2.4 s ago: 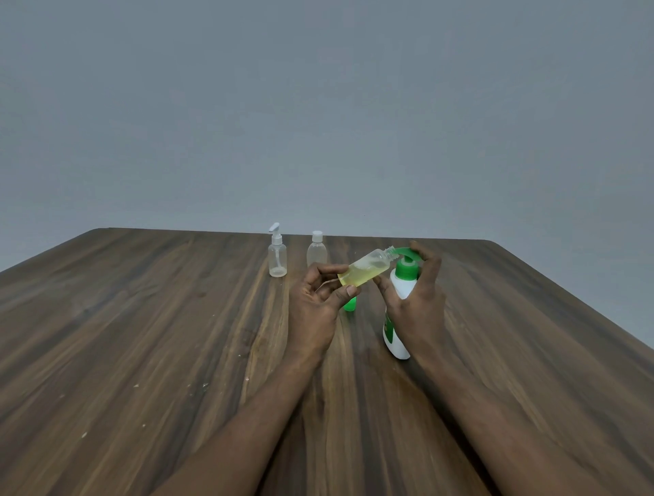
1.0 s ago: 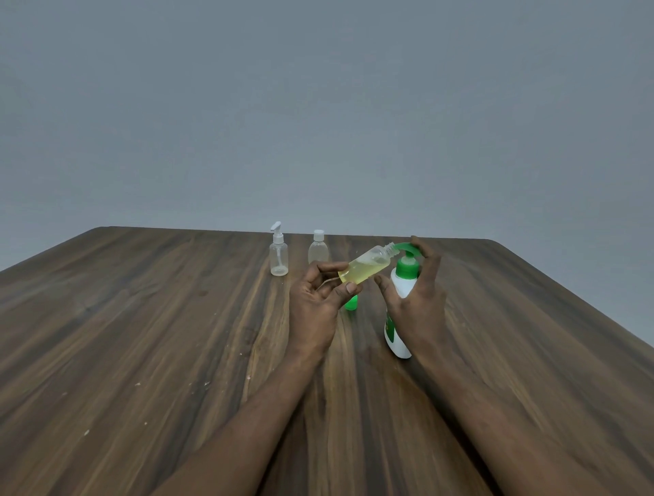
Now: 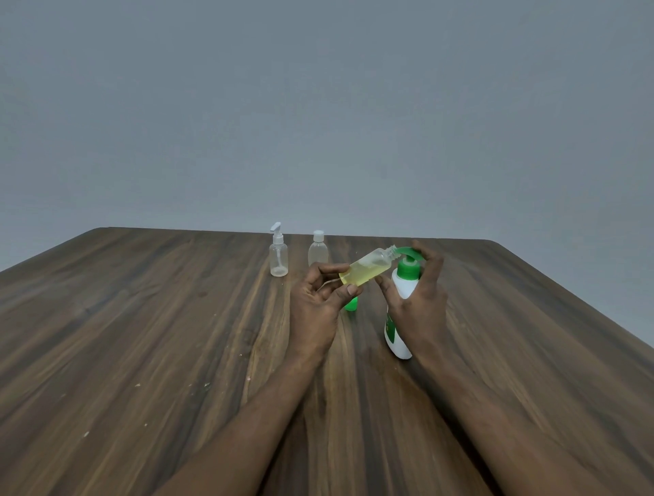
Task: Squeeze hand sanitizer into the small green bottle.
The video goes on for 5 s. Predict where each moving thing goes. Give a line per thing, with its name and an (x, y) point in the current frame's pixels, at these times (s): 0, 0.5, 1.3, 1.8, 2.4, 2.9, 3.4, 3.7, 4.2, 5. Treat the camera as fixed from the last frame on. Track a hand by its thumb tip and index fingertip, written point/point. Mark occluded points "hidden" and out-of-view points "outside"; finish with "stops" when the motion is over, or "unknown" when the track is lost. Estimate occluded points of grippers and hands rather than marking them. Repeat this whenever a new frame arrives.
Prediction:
small round clear bottle with sticker: (368, 267) (369, 266) (368, 269) (370, 270) (367, 268) (365, 267) (364, 268) (367, 269) (359, 270) (338, 266)
left hand: (355, 288)/(347, 271) (357, 288)/(348, 270) (358, 289)/(351, 275) (358, 287)/(352, 275) (356, 288)/(349, 271) (354, 286)/(347, 270) (351, 287)/(345, 271) (356, 288)/(349, 273) (353, 290)/(356, 275) (341, 289)/(340, 269)
right hand: (377, 276)/(411, 250) (374, 276)/(411, 245) (376, 277)/(412, 241) (378, 277)/(410, 243) (374, 275)/(412, 239) (372, 275)/(408, 242) (373, 275)/(405, 247) (375, 277)/(409, 240) (378, 279)/(415, 238) (374, 282)/(426, 239)

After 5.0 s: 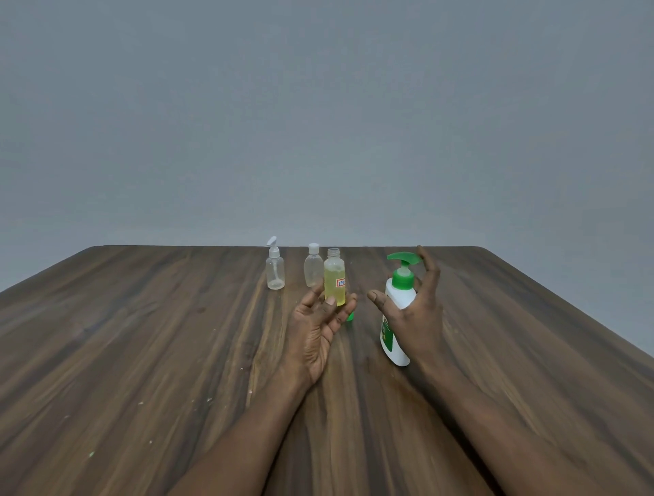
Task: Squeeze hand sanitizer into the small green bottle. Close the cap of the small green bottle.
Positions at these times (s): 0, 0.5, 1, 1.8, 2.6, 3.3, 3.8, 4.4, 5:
small round clear bottle with sticker: (334, 278) (336, 288) (329, 307) (316, 310) (320, 327) (319, 329) (319, 328) (321, 318) (354, 269)
green bottle cap: (350, 317) (350, 317) (350, 317) (350, 317) (324, 298) (320, 311) (320, 306) (327, 292) (356, 252)
white sanitizer bottle with green pump: (399, 312) (398, 311) (433, 303) (439, 299) stops
left hand: (338, 300)/(336, 281) (336, 310)/(327, 282) (332, 331)/(326, 308) (328, 334)/(319, 312) (329, 354)/(324, 328) (328, 352)/(319, 330) (329, 354)/(320, 332) (338, 346)/(315, 304) (299, 307)/(299, 303)
right hand: (369, 291)/(416, 250) (375, 322)/(409, 286) (412, 310)/(435, 287) (355, 323)/(350, 302) (331, 298)/(319, 289) (314, 305)/(329, 304) (323, 304)/(323, 296) (331, 289)/(329, 290) (366, 243)/(359, 241)

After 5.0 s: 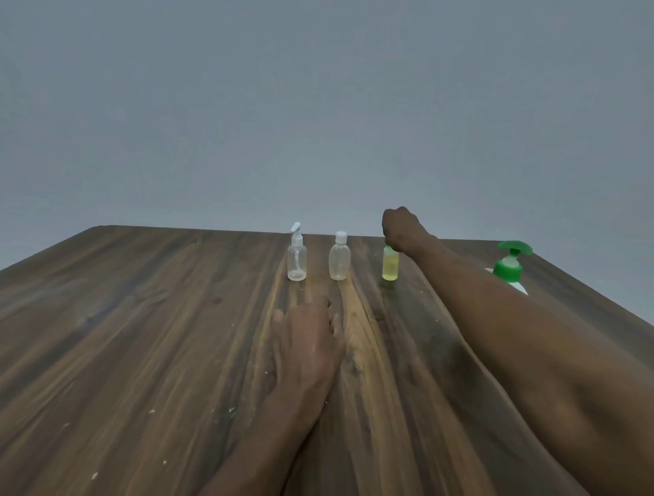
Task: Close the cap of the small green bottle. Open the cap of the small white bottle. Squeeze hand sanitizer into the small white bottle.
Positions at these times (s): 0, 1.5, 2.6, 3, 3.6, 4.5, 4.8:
white sanitizer bottle with green pump: (504, 289) (504, 289) (504, 289) (504, 289) (504, 289) (497, 307) (460, 311)
small oval clear bottle: (339, 262) (338, 261) (374, 331) (367, 329) (363, 327) (367, 326) (368, 322)
white bottle cap: (341, 237) (339, 236) (382, 296) (385, 276) (381, 302) (388, 305) (388, 305)
left hand: (332, 305)/(331, 300) (338, 310)/(332, 307) (366, 335)/(370, 323) (363, 335)/(366, 323) (358, 337)/(359, 324) (365, 341)/(364, 319) (369, 337)/(365, 320)
right hand: (399, 233)/(394, 231) (338, 243)/(335, 238) (366, 295)/(385, 303) (384, 281)/(370, 267) (384, 308)/(378, 291) (481, 292)/(539, 236) (440, 292)/(486, 238)

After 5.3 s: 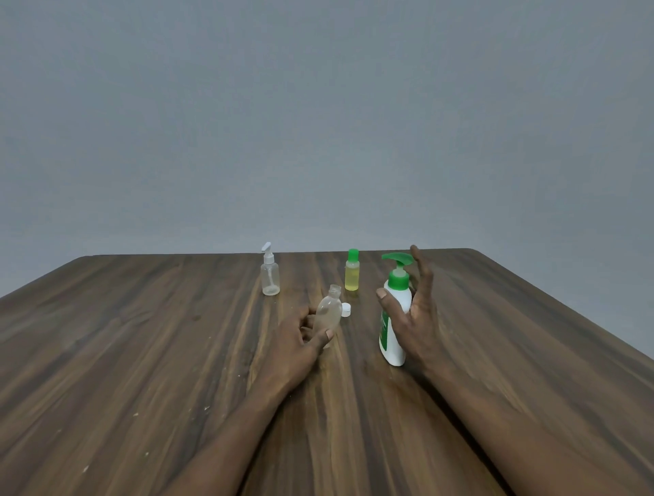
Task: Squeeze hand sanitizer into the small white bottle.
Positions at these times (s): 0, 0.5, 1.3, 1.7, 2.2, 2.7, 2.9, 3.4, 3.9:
small oval clear bottle: (327, 314) (346, 280) (353, 277) (348, 273) (348, 278) (344, 275) stops
left hand: (332, 327)/(327, 312) (344, 289)/(353, 268) (346, 298)/(341, 272) (332, 288)/(327, 271) (331, 294)/(325, 275) stops
right hand: (380, 289)/(410, 248) (376, 296)/(408, 250) (372, 299)/(400, 248) (374, 294)/(398, 248) (376, 294)/(398, 258) (376, 300)/(396, 247) (376, 297)/(396, 254) (375, 301)/(392, 248) (374, 301)/(397, 243)

